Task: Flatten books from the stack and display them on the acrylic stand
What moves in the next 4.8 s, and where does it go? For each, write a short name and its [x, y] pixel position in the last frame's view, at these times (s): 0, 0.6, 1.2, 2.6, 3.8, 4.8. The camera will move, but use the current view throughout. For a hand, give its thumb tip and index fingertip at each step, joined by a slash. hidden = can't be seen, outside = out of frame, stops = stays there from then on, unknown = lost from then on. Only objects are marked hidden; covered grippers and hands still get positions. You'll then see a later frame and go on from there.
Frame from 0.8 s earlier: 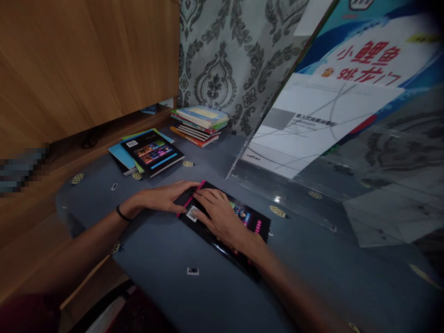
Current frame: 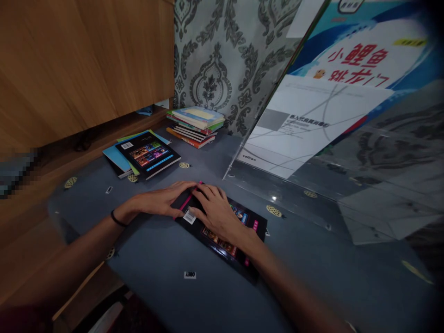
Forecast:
left hand: [187, 217]/[201, 185] [187, 215]/[200, 186] [197, 191]/[203, 188] [204, 193]/[219, 190] [221, 205]/[231, 201] [232, 216]/[253, 212]
right hand: [189, 206]/[188, 193] [188, 207]/[190, 191] [198, 201]/[199, 191] [212, 214]/[215, 196] [226, 221]/[228, 203] [254, 233]/[249, 217]

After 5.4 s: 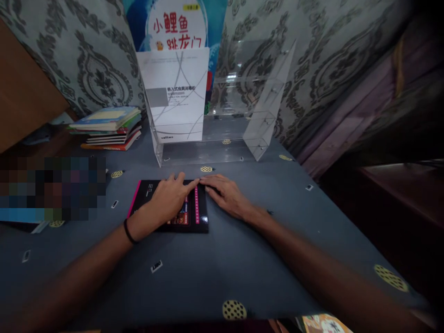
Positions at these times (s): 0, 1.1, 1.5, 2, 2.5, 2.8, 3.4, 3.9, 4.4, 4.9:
black and magenta book: [169, 205] [167, 208] [167, 208] [167, 208] [164, 208] [181, 184] [181, 212] [182, 215] stops
left hand: [181, 190]/[198, 179] [182, 198]/[203, 189] [173, 220]/[205, 214] [192, 242]/[204, 229] [191, 234]/[195, 220] [171, 186]/[171, 194] [151, 172]/[154, 178] [155, 189]/[159, 183] [159, 192]/[163, 185] [158, 192]/[164, 187]
right hand: [206, 187]/[195, 182] [209, 187]/[198, 176] [207, 189]/[195, 185] [204, 190]/[195, 188] [209, 191]/[193, 189] [208, 193]/[194, 176] [197, 200]/[190, 190] [191, 203]/[188, 192] [166, 207]/[165, 191] [155, 207]/[158, 182]

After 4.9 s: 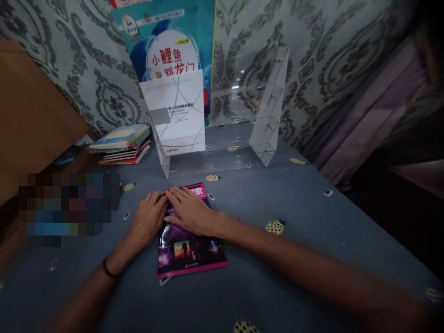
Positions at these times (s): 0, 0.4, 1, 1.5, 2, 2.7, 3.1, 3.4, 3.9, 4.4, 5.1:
left hand: [165, 203]/[171, 198] [166, 202]/[171, 195] [174, 199]/[177, 194] [198, 196]/[202, 188] [203, 205]/[208, 195] [214, 240]/[215, 218] [218, 273]/[225, 250] [217, 283]/[232, 264] [197, 264]/[213, 245] [168, 228]/[164, 206] [160, 222]/[157, 202]
right hand: [162, 218]/[165, 193] [170, 214]/[173, 192] [195, 200]/[191, 188] [207, 182]/[200, 169] [206, 183]/[197, 172] [202, 189]/[195, 182] [202, 191]/[195, 183] [202, 193]/[195, 184] [200, 198]/[193, 188] [175, 273]/[171, 235] [180, 274]/[175, 234]

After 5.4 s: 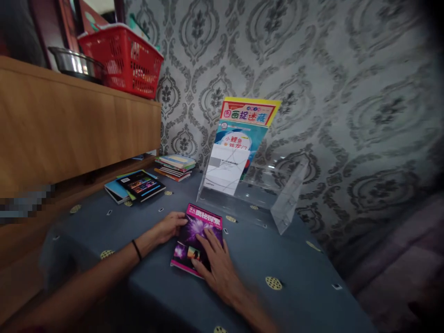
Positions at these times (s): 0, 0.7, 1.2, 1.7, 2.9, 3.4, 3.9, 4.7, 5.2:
black and magenta book: [198, 240] [201, 234] [217, 213] [236, 147] [231, 163] [228, 166] stops
left hand: [191, 223]/[192, 221] [189, 215]/[191, 213] [203, 200]/[204, 202] [214, 147]/[216, 146] [212, 157]/[215, 152] [211, 160]/[212, 159] [210, 161]/[212, 158] [210, 165]/[213, 157] [209, 165]/[213, 157]
right hand: [192, 258]/[194, 234] [217, 231]/[213, 231] [235, 220]/[227, 221] [252, 159]/[246, 156] [244, 172]/[241, 173] [241, 176]/[243, 172] [240, 180]/[238, 181] stops

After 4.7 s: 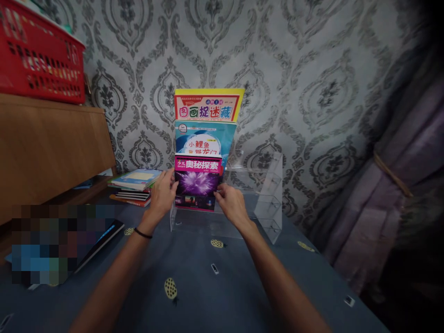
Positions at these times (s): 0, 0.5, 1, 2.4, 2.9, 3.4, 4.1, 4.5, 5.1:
black book with blue trim: [80, 242] [80, 242] [80, 242] [80, 235] [87, 231] [105, 249] [173, 298] [176, 309] [177, 308]
left hand: [175, 182]/[178, 170] [174, 182]/[177, 171] [173, 183]/[175, 170] [128, 226]/[128, 211] [109, 237]/[103, 225] [132, 248]/[141, 235] [139, 275]/[142, 262] [142, 277]/[152, 266] [139, 280]/[155, 261]
right hand: [216, 193]/[214, 191] [215, 193]/[213, 191] [215, 193]/[213, 190] [213, 193]/[214, 193] [213, 194]/[214, 195] [183, 226]/[192, 233] [171, 273]/[169, 266] [149, 298]/[149, 270] [146, 306]/[155, 268]

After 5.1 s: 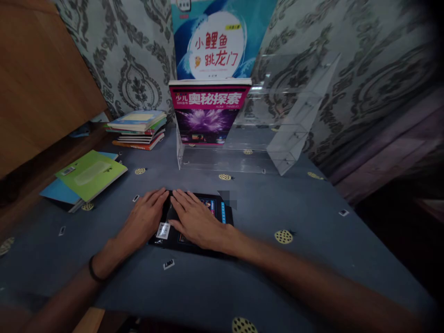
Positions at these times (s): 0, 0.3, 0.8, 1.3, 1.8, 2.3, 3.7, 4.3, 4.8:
black book with blue trim: [192, 222] [191, 224] [195, 214] [195, 213] [196, 208] [196, 222] hidden hidden [193, 207]
left hand: [157, 206]/[169, 193] [156, 207]/[168, 195] [181, 209]/[197, 198] [184, 207]/[202, 197] [185, 203]/[205, 196] [190, 211]/[203, 198] unknown
right hand: [167, 221]/[170, 198] [188, 222]/[188, 199] [197, 225]/[196, 197] [206, 221]/[201, 198] [208, 214]/[201, 200] [214, 212]/[205, 201] unknown

